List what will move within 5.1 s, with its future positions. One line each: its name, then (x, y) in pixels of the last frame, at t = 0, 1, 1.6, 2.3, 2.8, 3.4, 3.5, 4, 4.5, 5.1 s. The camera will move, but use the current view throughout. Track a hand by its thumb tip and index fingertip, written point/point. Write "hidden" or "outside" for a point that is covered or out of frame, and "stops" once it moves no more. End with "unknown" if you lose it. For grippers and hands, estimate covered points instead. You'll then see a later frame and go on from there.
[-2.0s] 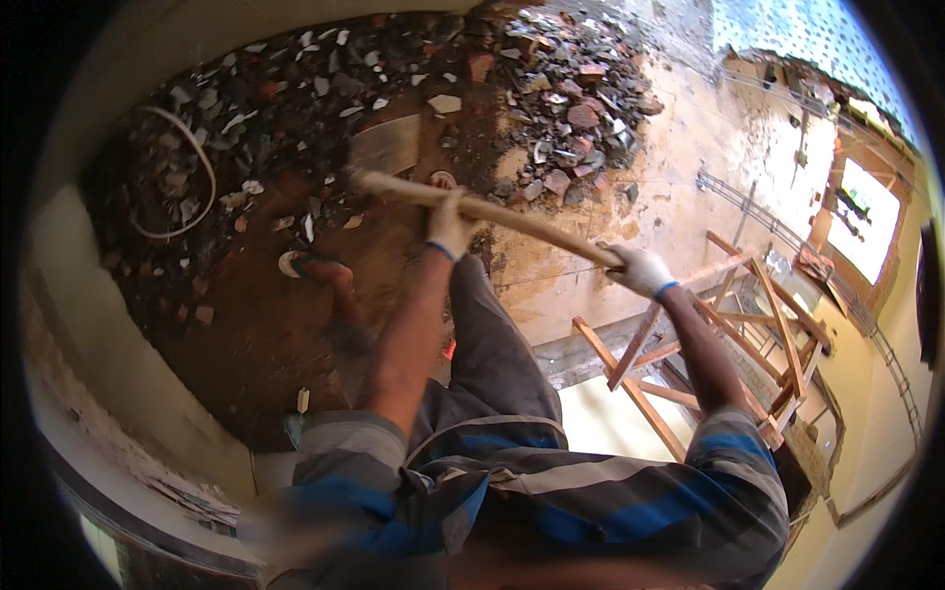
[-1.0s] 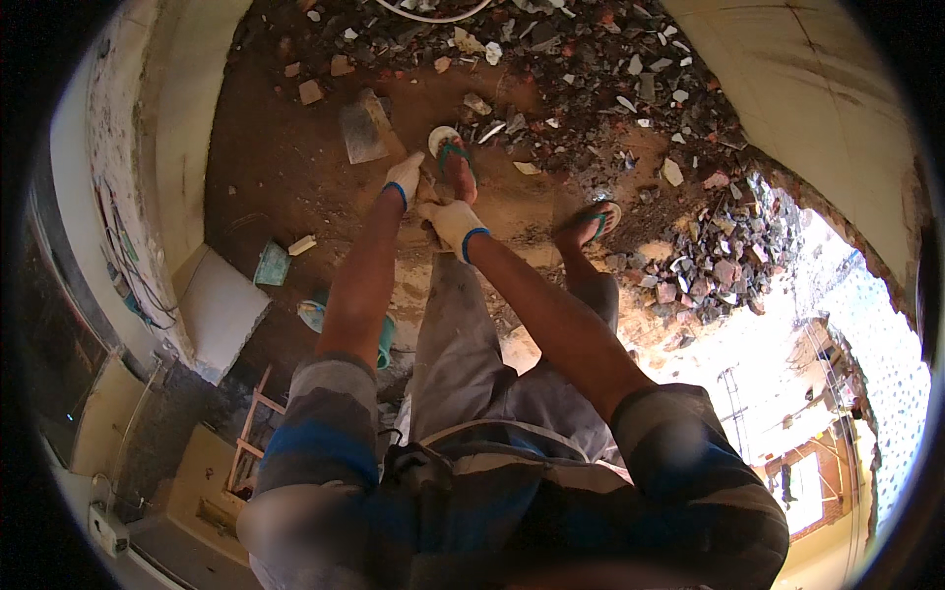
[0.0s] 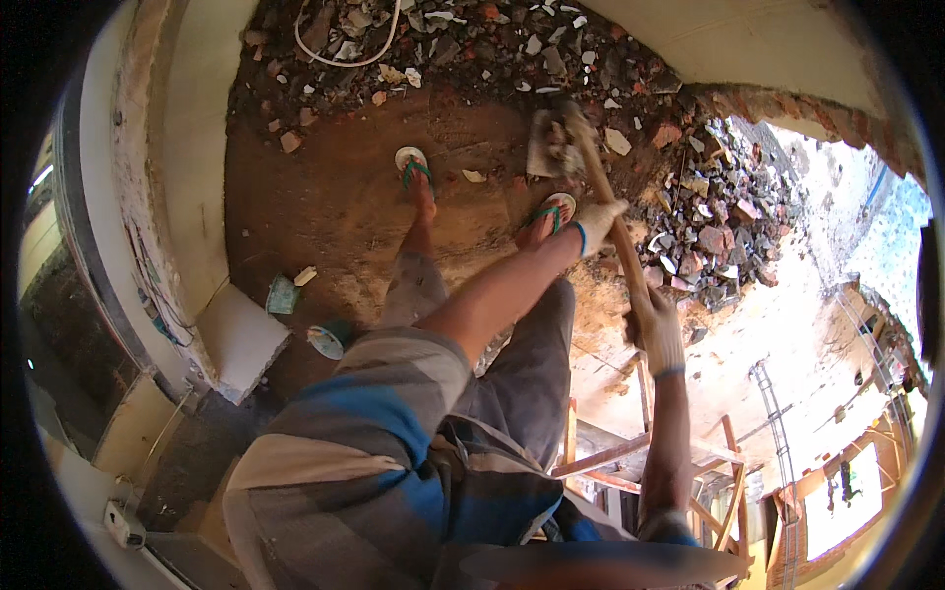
wooden-handled hoe: (598, 180) (270, 183) (249, 168) (299, 105) (308, 103) (489, 126) (576, 156) (495, 189) (265, 160) (403, 117)
left hand: (627, 205)/(626, 214) (290, 168)/(304, 165) (275, 149)/(284, 143) (342, 94)/(358, 102) (345, 94)/(349, 97) (478, 100)/(485, 105) (579, 142)/(584, 150) (517, 189)/(518, 192) (291, 153)/(298, 158) (447, 132)/(449, 142)
right hand: (637, 294)/(631, 290) (310, 185)/(318, 169) (249, 163)/(268, 152) (295, 120)/(320, 105) (315, 114)/(345, 108) (584, 215)/(598, 197) (664, 304)/(678, 284) (582, 361)/(602, 341) (283, 183)/(292, 193) (459, 200)/(445, 172)

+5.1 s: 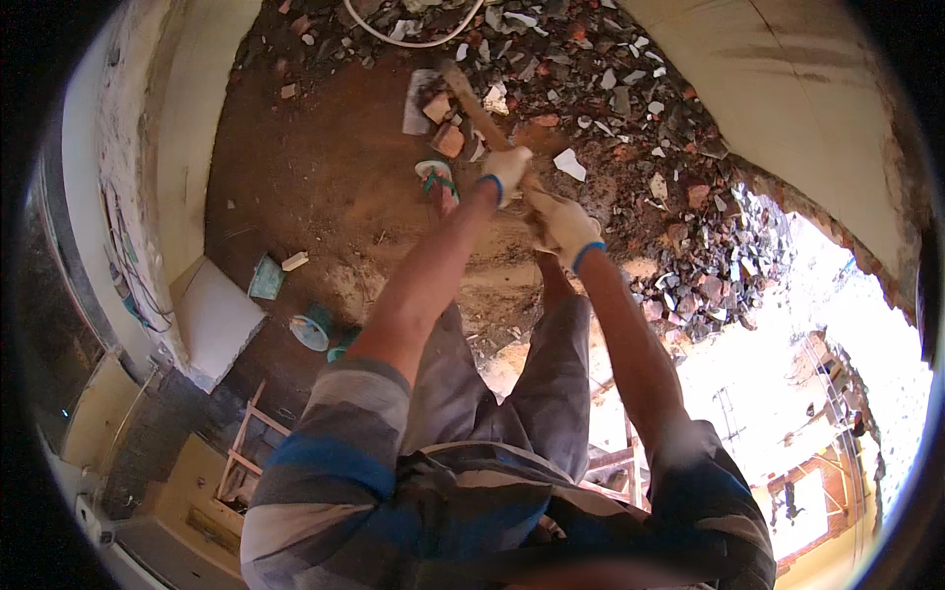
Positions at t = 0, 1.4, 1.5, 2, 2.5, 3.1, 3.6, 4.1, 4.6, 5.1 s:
wooden-handled hoe: (481, 124) (289, 114) (253, 106) (284, 77) (363, 77) (533, 131) (653, 246) (652, 291) (408, 197) (288, 165)
left hand: (521, 150)/(516, 158) (325, 103)/(329, 113) (290, 95)/(295, 107) (332, 90)/(331, 88) (413, 89)/(413, 106) (585, 178)/(586, 193) (649, 228)/(644, 237) (651, 278)/(656, 296) (416, 173)/(425, 182) (309, 157)/(317, 166)
right hand: (536, 231)/(525, 199) (336, 153)/(348, 154) (276, 129)/(284, 135) (297, 98)/(296, 105) (410, 130)/(410, 128) (587, 241)/(580, 224) (670, 379)/(668, 360) (659, 427)/(671, 405) (475, 315)/(485, 287) (300, 228)/(325, 215)

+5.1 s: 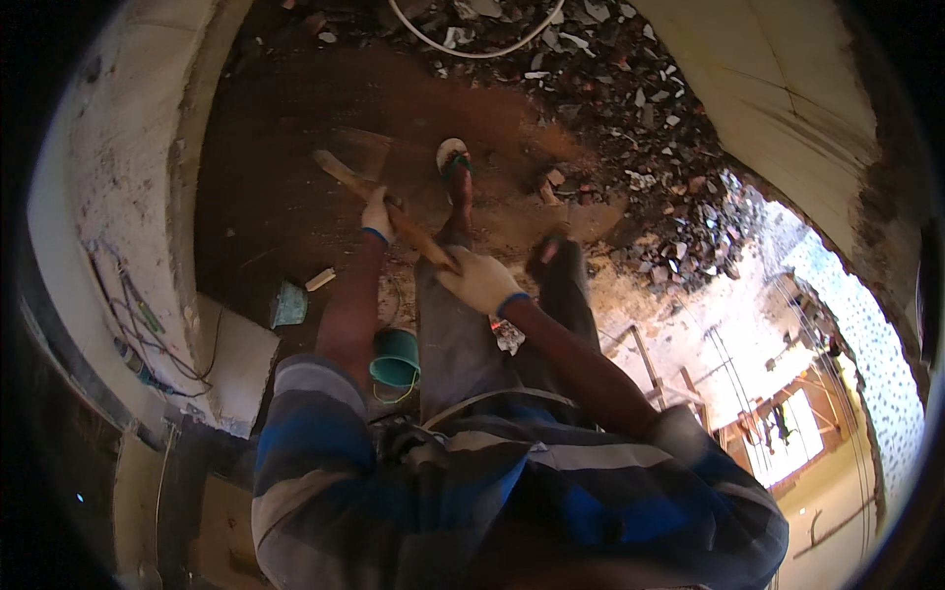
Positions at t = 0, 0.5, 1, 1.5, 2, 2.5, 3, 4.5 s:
wooden-handled hoe: (376, 199) (364, 164) (373, 153) (400, 129) (299, 156) (251, 139) (268, 93) (326, 142)
left hand: (382, 184)/(392, 194) (386, 164)/(394, 173) (393, 156)/(399, 166) (420, 126)/(421, 134) (314, 150)/(324, 150) (252, 132)/(259, 130) (275, 84)/(280, 86) (368, 129)/(365, 134)
right hand: (444, 274)/(455, 254) (388, 228)/(410, 220) (406, 222)/(420, 212) (442, 218)/(459, 197) (415, 200)/(413, 181) (307, 111)/(307, 109) (344, 72)/(340, 69) (438, 135)/(430, 126)

